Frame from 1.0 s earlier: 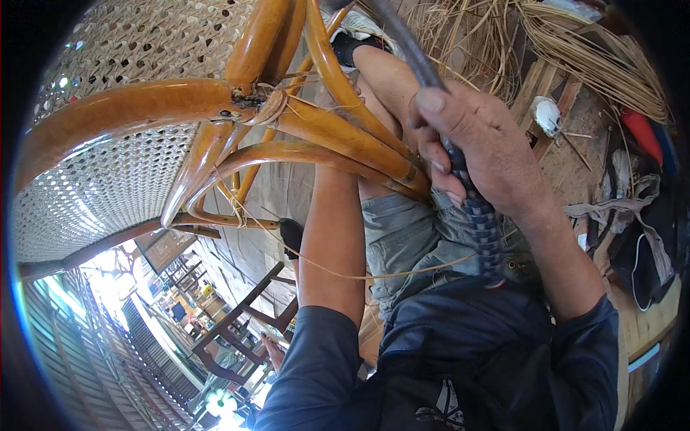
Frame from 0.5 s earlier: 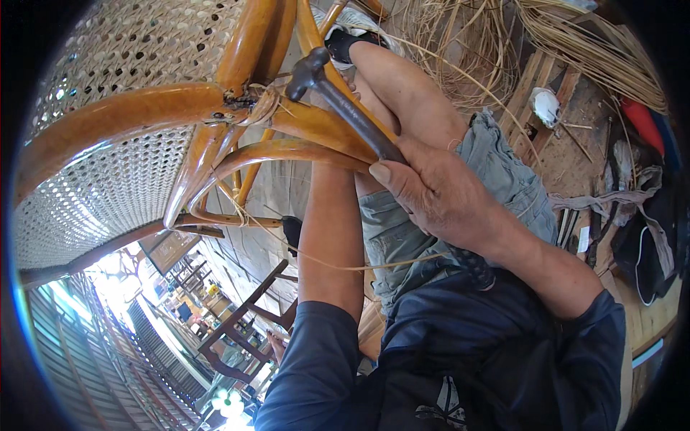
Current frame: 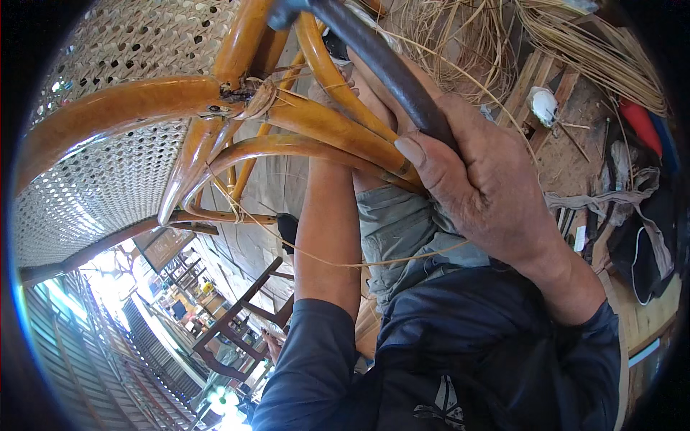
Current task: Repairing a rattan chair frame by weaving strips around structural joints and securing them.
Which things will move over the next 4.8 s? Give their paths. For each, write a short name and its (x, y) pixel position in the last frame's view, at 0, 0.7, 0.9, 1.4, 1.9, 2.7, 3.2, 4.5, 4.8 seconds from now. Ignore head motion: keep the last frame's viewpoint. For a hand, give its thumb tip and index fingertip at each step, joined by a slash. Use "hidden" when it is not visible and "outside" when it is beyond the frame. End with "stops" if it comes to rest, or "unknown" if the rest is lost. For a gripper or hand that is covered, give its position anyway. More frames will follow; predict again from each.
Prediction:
dark metal hammer: (423, 110) (515, 130) (598, 180) (572, 204) (572, 204) (572, 204) (572, 204) hidden hidden
rattan chair with woven cane seat: (210, 97) (202, 101) (240, 84) (289, 50) (385, 12) (336, 26) (339, 24) (263, 78) (251, 85)
long thin rattan strip: (388, 261) (425, 249) (466, 235) (481, 192) (472, 132) (405, 275) (405, 274) (454, 256) (455, 248)
left hand: (321, 68)/(330, 74) (325, 61)/(334, 69) (325, 60)/(338, 68) (324, 54)/(345, 61) (305, 60)/(316, 53) (217, 39)/(228, 17) (215, 28)/(236, 6) (251, 65)/(274, 40) (249, 78)/(274, 55)
right hand: (409, 148)/(409, 104) (510, 154)/(517, 151) (584, 195)/(593, 183) (588, 181)/(592, 173) (259, 81)/(269, 65) (261, 69)/(265, 52) (255, 80)/(255, 60) (469, 43)/(464, 33) (345, 17)/(337, 13)

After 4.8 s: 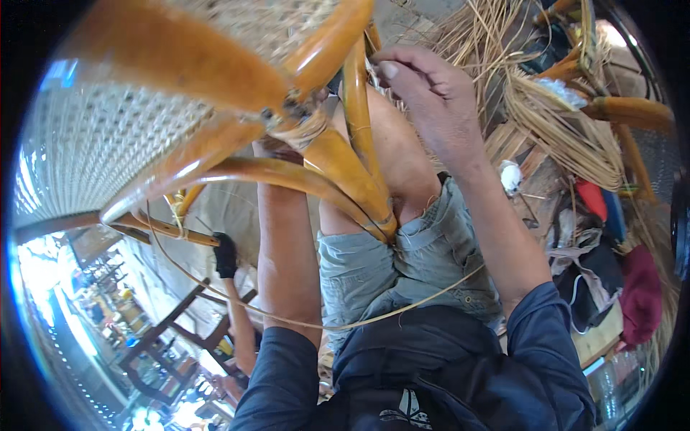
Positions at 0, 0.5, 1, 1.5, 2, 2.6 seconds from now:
rattan chair with woven cane seat: (253, 97) (207, 127) (221, 119) (263, 96) (262, 98) (226, 102)
long thin rattan strip: (437, 295) (433, 284) (436, 287) (462, 249) (378, 167) (330, 174)
left hand: (255, 89)/(287, 72) (304, 101)/(321, 94) (253, 117)/(277, 106) (254, 120)/(283, 103) (237, 117)/(270, 96) (167, 173)/(206, 122)
right hand: (387, 66)/(378, 58) (314, 90)/(307, 92) (389, 117)/(398, 127) (426, 70)/(420, 74) (359, 146)/(341, 130) (357, 128)/(362, 136)

